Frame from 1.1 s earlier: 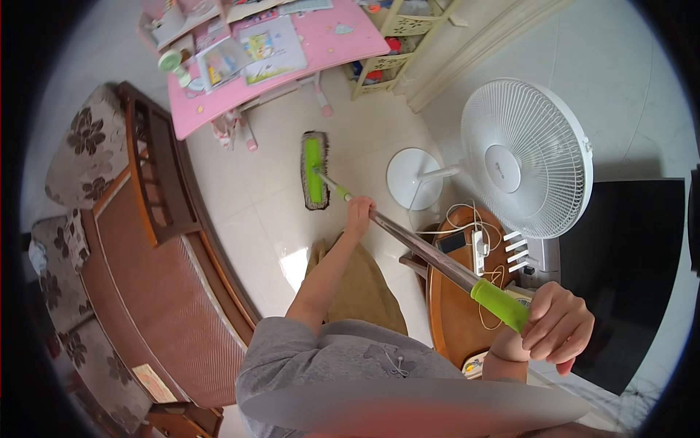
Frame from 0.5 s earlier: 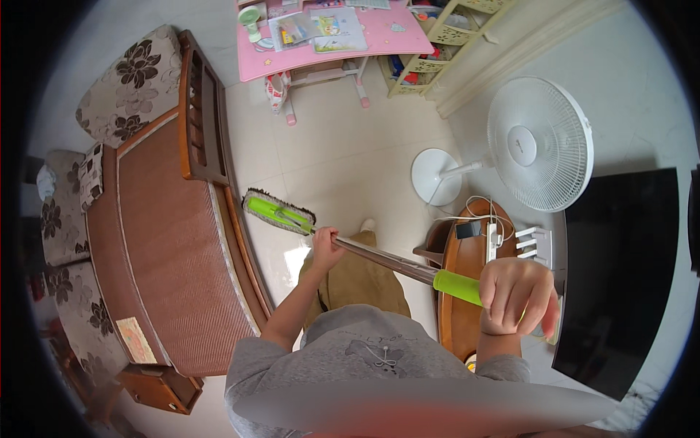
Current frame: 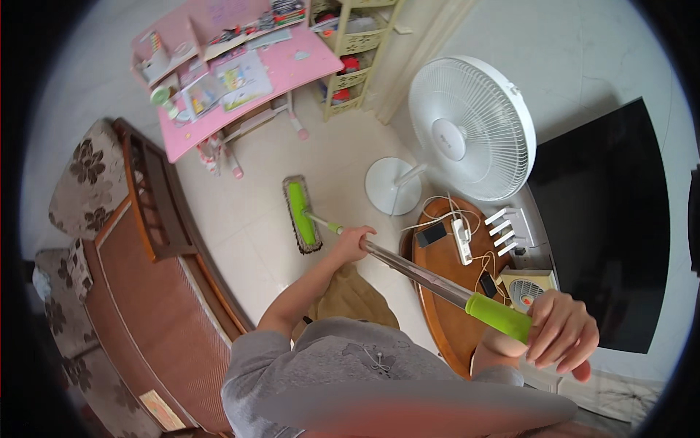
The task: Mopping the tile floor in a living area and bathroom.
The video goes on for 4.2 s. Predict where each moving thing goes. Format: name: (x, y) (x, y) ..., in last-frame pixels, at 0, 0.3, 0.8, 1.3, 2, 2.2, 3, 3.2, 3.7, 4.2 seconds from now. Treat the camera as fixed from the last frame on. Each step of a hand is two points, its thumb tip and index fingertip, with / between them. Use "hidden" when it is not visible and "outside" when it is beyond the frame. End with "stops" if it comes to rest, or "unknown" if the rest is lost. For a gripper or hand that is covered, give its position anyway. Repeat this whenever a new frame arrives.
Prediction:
green flat mop with metal handle: (377, 252) (438, 181) (428, 150) (341, 191) (261, 328) (262, 333) (337, 307) (389, 281) (461, 295) (415, 362)
left hand: (364, 241)/(372, 233) (416, 189)/(421, 185) (415, 168)/(416, 167) (327, 212)/(326, 207) (267, 305)/(268, 300) (270, 306)/(272, 304) (315, 297)/(312, 294) (363, 273)/(361, 268) (444, 295)/(441, 289) (406, 346)/(402, 337)
right hand: (586, 378)/(557, 370) (567, 258)/(554, 255) (533, 178)/(530, 181) (491, 186)/(493, 185) (350, 420)/(346, 414) (355, 415)/(366, 392) (472, 365)/(466, 361) (532, 350)/(522, 349) (590, 353)/(578, 360) (558, 411)/(548, 413)

